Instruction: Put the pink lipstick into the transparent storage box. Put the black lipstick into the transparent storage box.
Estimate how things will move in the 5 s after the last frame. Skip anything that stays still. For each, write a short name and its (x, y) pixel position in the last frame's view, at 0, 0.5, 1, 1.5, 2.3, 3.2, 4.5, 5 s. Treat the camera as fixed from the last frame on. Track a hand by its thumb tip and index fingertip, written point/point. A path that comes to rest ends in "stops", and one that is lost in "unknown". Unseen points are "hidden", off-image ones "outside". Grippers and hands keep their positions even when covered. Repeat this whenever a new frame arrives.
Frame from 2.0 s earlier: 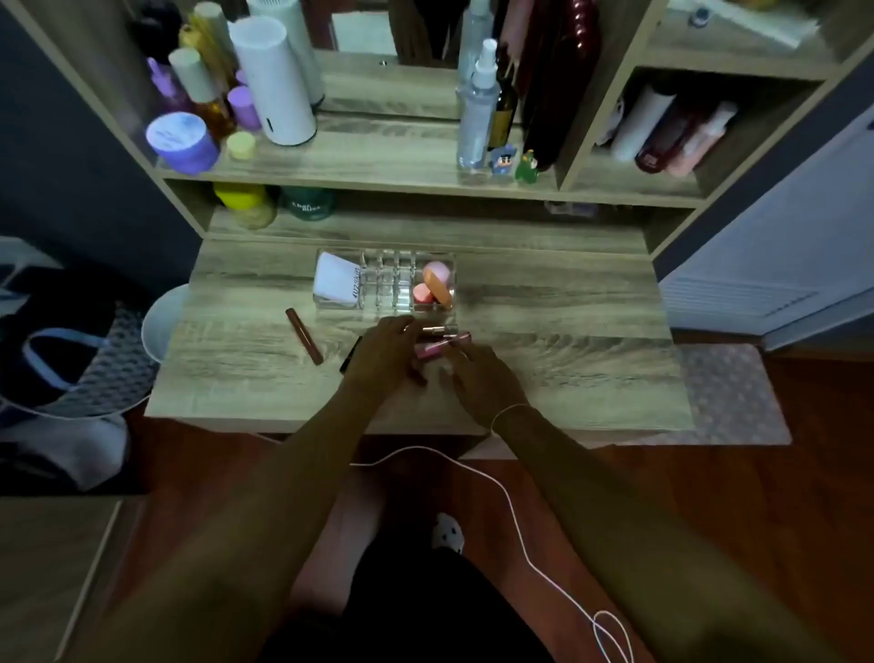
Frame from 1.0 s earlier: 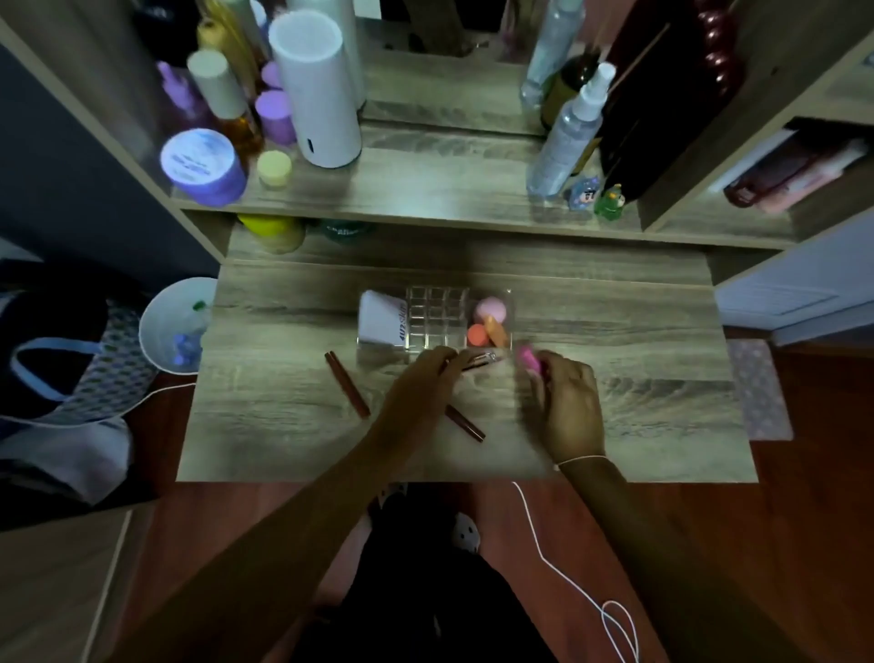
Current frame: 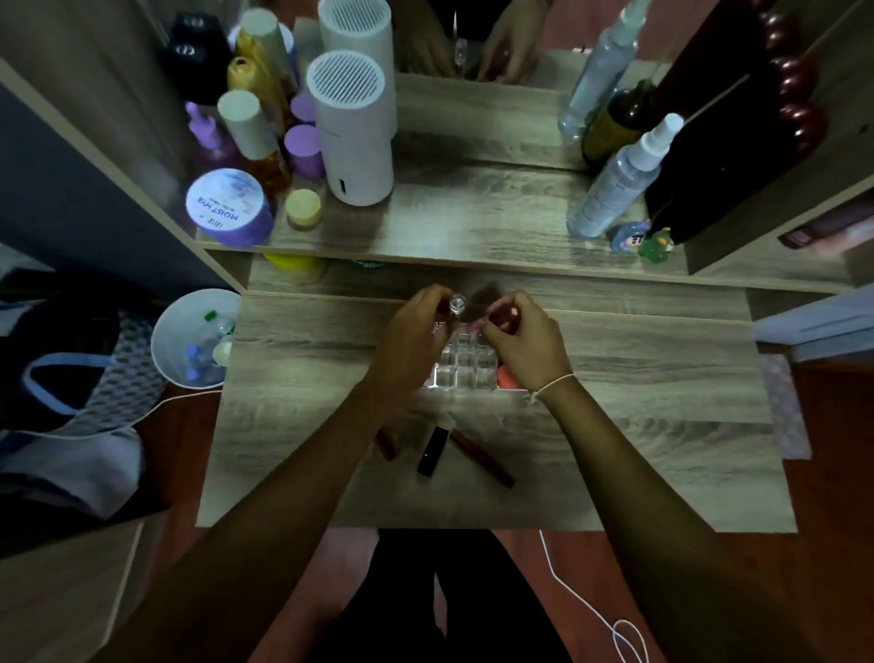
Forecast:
pink lipstick: (497, 320) (481, 330) (476, 332) stops
silver-capped lip gloss: (455, 309) (456, 316) (448, 323) stops
black lipstick: (433, 451) (433, 451) (433, 451) (433, 451) (433, 451) (443, 446) (447, 349) (446, 351)
brown lipstick tube: (482, 458) (482, 458) (482, 458) (482, 458) (482, 458) (477, 457) (543, 368) (537, 346)
left hand: (455, 324)/(454, 303) (456, 330)/(459, 309) (453, 333)/(455, 316) (447, 340)/(447, 320) (424, 381)/(416, 343) (444, 462)/(436, 430) (449, 357)/(447, 334) (444, 356)/(446, 336)
right hand: (477, 324)/(489, 314) (474, 345)/(468, 322) (475, 343)/(467, 317) (484, 345)/(480, 321) (489, 402)/(485, 384) (498, 482)/(505, 472) (576, 374)/(556, 369) (568, 344)/(558, 341)

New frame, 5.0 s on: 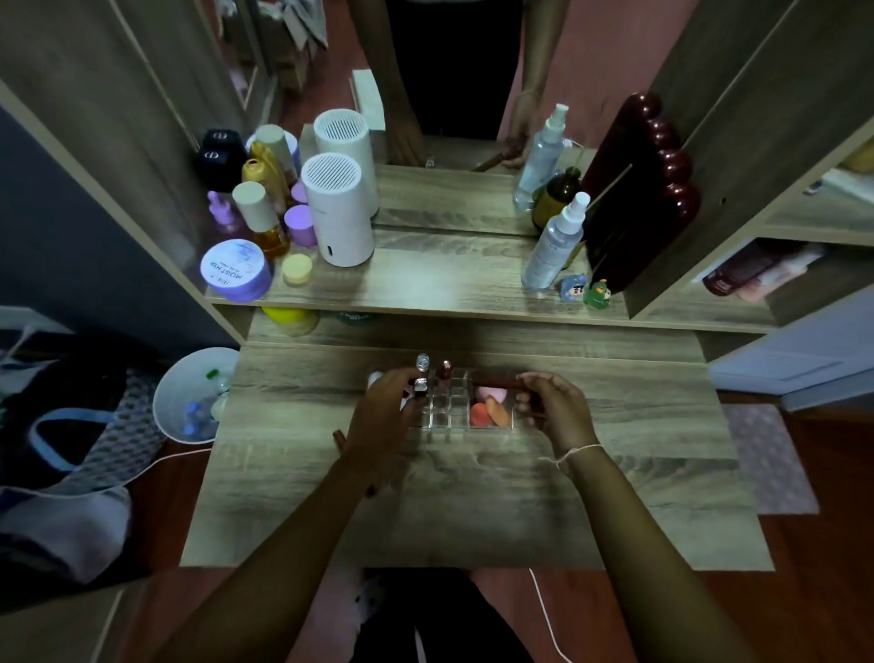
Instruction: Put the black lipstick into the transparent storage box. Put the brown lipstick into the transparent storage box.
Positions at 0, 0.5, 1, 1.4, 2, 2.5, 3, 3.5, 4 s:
brown lipstick tube: (501, 384) (503, 381) (483, 372) (465, 372) (467, 374) stops
brown lipstick tube: (351, 458) (351, 458) (351, 458) (351, 458) (351, 458) (352, 465) (345, 481) (359, 462) (400, 408)
left hand: (418, 394)/(420, 377) (424, 400)/(427, 392) (415, 406)/(409, 379) (368, 416)/(360, 388) (353, 430)/(331, 404) (360, 446)/(329, 424) (355, 463)/(341, 454) (375, 467)/(374, 448) (416, 415)/(413, 401)
right hand: (527, 381)/(518, 378) (526, 379)/(523, 377) (484, 369)/(483, 360) (465, 379)/(462, 365) (473, 381)/(475, 359) (491, 394)/(494, 377) (447, 486)/(444, 468) (448, 498)/(447, 465) (445, 497)/(446, 465)

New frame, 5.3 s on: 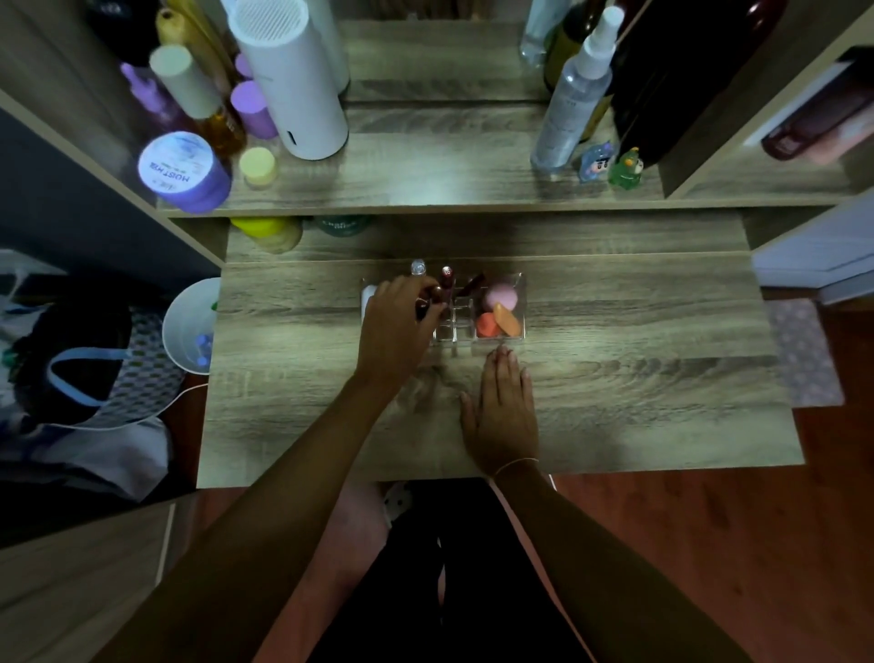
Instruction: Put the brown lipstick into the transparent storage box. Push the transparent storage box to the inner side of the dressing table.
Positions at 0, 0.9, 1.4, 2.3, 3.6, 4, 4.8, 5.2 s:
transparent storage box: (444, 310) (444, 310) (444, 310) (444, 310) (443, 314) (444, 314) (486, 311) (542, 312)
brown lipstick tube: (470, 287) (470, 287) (467, 287) (457, 278) (709, 272) stops
left hand: (441, 304)/(434, 286) (393, 324)/(393, 305) (442, 357)/(411, 304) (416, 360)/(388, 310) (416, 350)/(346, 306) (413, 347)/(357, 304) (455, 341)/(405, 301) (511, 337)/(464, 297)
right hand: (464, 392)/(495, 356) (499, 373)/(516, 341) (481, 287)/(494, 258) (462, 280)/(463, 265) (480, 349)/(533, 296) (483, 338)/(523, 297) (526, 339)/(572, 302) (581, 343)/(623, 313)

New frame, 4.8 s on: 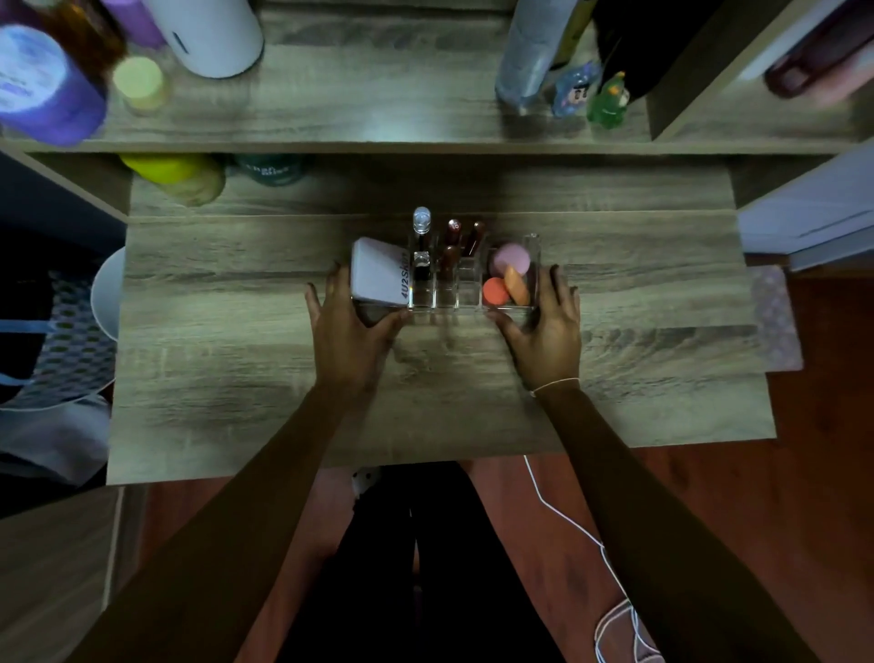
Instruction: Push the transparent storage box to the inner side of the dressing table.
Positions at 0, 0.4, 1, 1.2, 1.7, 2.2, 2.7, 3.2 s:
transparent storage box: (445, 276) (509, 277) (582, 272) (601, 267) (615, 259) (619, 256) (623, 248) (625, 246)
left hand: (410, 311)/(352, 264) (473, 306)/(421, 260) (511, 296)/(490, 244) (528, 295)/(508, 243) (545, 296)/(524, 245) (547, 315)/(531, 263) (545, 311)/(536, 259) (547, 311)/(537, 254)
right hand: (490, 308)/(542, 266) (551, 312)/(598, 278) (622, 314)/(671, 290) (648, 310)/(690, 289) (671, 300)/(711, 274) (667, 313)/(705, 285) (672, 304)/(711, 275) (674, 302)/(713, 273)

